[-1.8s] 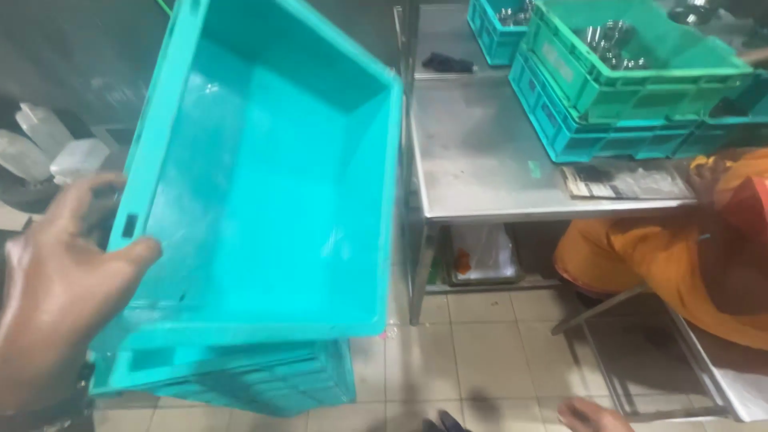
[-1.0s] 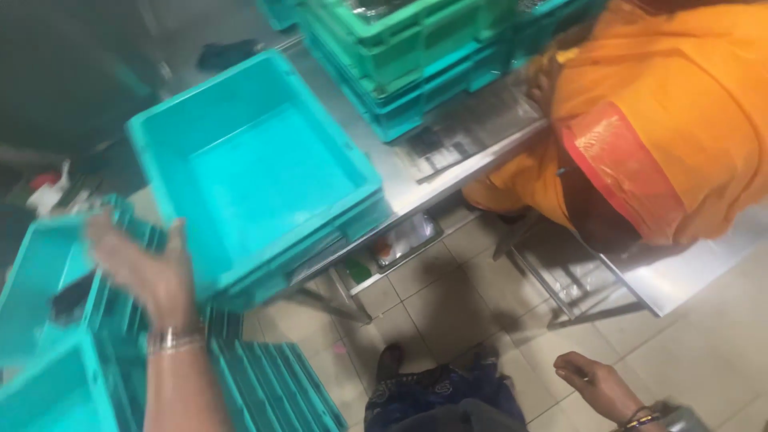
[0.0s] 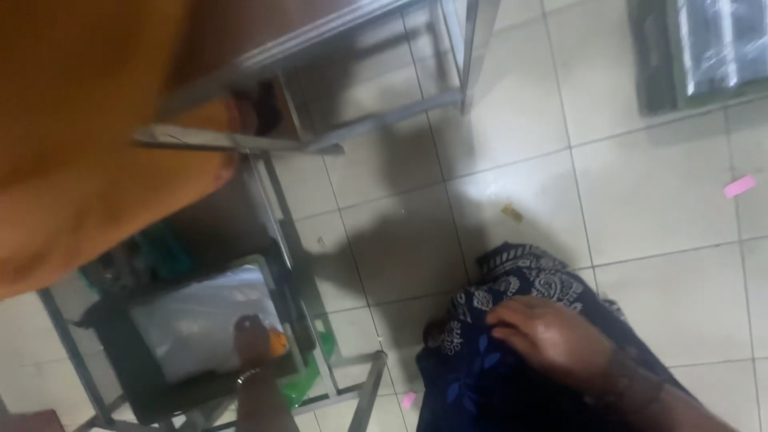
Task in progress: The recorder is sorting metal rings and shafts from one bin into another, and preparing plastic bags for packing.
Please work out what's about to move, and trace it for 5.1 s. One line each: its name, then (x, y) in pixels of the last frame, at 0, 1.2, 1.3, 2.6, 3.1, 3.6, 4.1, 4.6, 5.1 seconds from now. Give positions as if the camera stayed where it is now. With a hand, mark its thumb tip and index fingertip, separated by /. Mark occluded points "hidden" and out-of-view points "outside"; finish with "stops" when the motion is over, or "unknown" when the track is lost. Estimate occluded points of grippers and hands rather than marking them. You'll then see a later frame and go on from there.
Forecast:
bundle of plastic bags: (204, 322) (161, 287) (160, 290) (145, 350) (152, 350) outside hidden hidden outside
left hand: (261, 333)/(250, 321) (163, 327)/(148, 328) (158, 324)/(146, 323) (202, 353)/(184, 356) (217, 387)/(189, 380) unknown
right hand: (495, 340)/(491, 328) (469, 255)/(465, 246) (456, 254)/(453, 247) (467, 298)/(455, 279) (429, 288)/(419, 268) outside unknown

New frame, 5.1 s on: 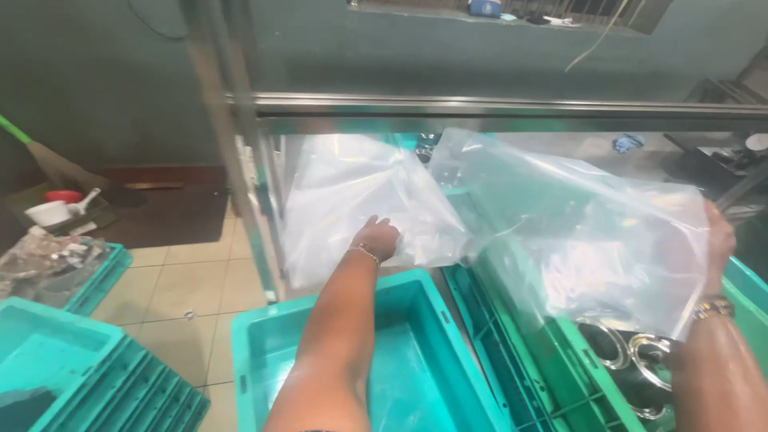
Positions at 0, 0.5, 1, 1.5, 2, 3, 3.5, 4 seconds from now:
bundle of plastic bags: (366, 206) (344, 242) (400, 237) stops
clear plastic liner bag: (576, 240) (574, 314) outside outside outside (464, 418) (461, 395) (458, 381)
left hand: (388, 240)/(391, 242) (417, 268)/(418, 240) outside/(511, 383) outside outside outside outside outside
right hand: (646, 216)/(663, 216) (614, 254)/(611, 244) (646, 339)/(630, 363) outside outside (661, 224)/(652, 243) (448, 214)/(432, 204) (450, 285)/(441, 259)

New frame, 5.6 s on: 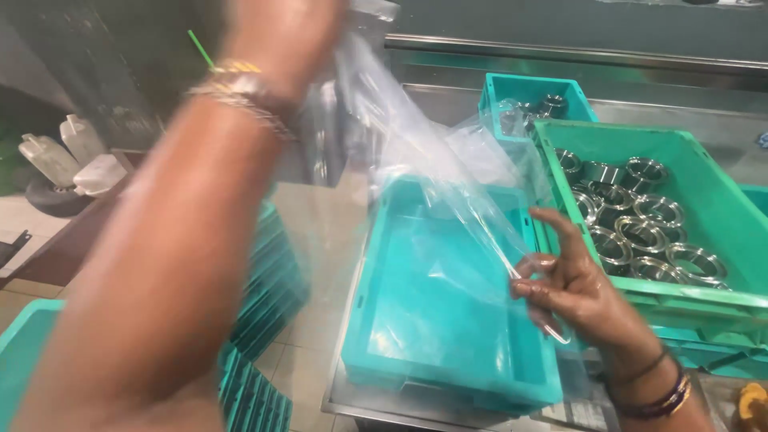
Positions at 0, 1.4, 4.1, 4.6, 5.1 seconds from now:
clear plastic liner bag: (432, 192) (431, 267) (426, 251) stops
bunch of steel rings: hidden hidden (608, 288) (581, 244) (600, 260)
right hand: (517, 296)/(520, 223) (464, 287)/(462, 265) outside (582, 261)/(574, 226) (574, 254)/(572, 249)

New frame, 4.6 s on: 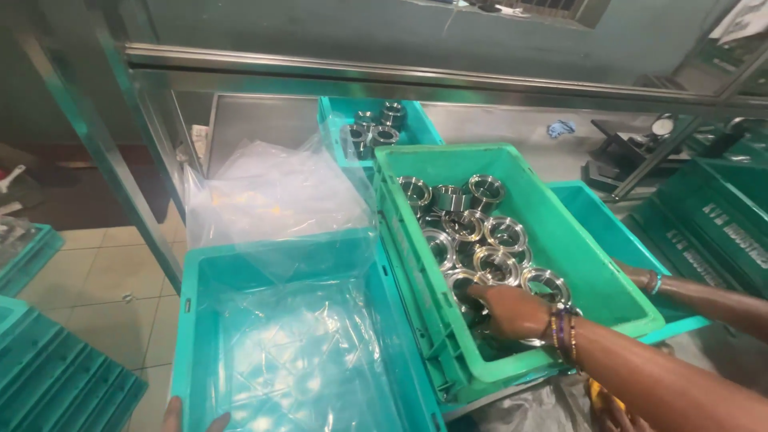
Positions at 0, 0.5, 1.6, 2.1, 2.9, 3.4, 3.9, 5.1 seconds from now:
bunch of steel rings: (474, 300) (487, 300) hidden hidden outside outside stops
right hand: (483, 331)/(467, 295) (471, 310)/(468, 304) unknown

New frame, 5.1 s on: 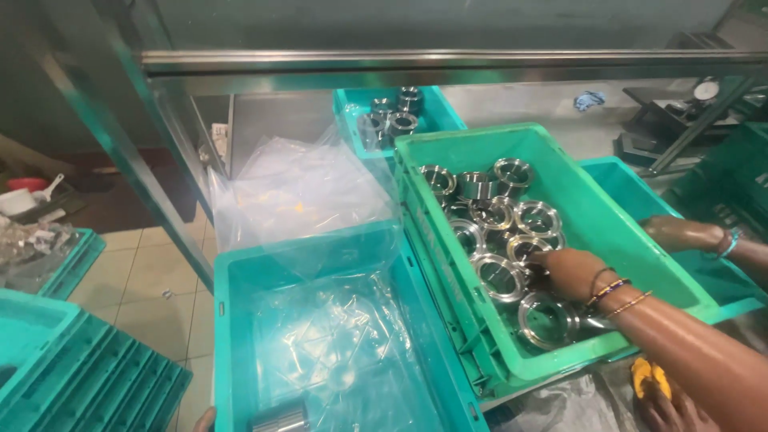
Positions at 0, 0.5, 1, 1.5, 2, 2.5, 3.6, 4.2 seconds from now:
bunch of steel rings: (542, 270) (535, 258) (560, 255) (585, 216) (593, 216) (598, 222) (574, 294) (370, 412)
right hand: (536, 286)/(529, 266) (539, 281)/(519, 257) (575, 270)/(553, 262) (567, 243)/(563, 231) (593, 221)/(600, 194) (612, 223)/(608, 204) (602, 304)/(593, 284) (381, 401)/(376, 396)

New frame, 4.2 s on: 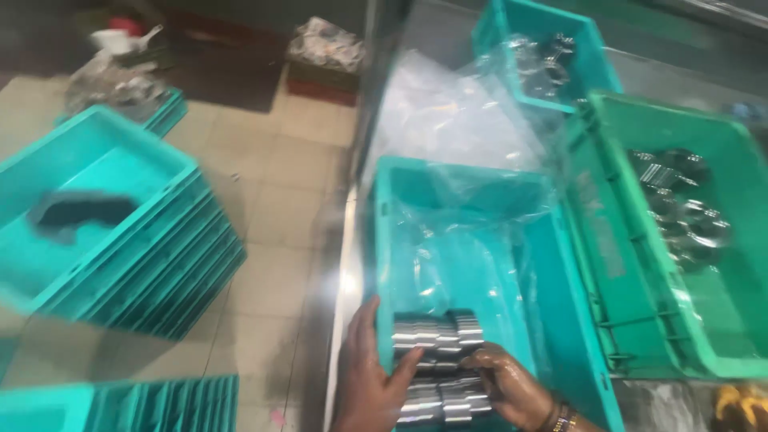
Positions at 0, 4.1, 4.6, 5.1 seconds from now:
bunch of steel rings: (456, 366) (462, 315) stops
shiny steel rings: hidden (633, 217) (649, 215) (665, 213)
right hand: (471, 359)/(463, 353) (641, 244)/(622, 209) (645, 249)/(637, 213) (649, 230)/(676, 219)

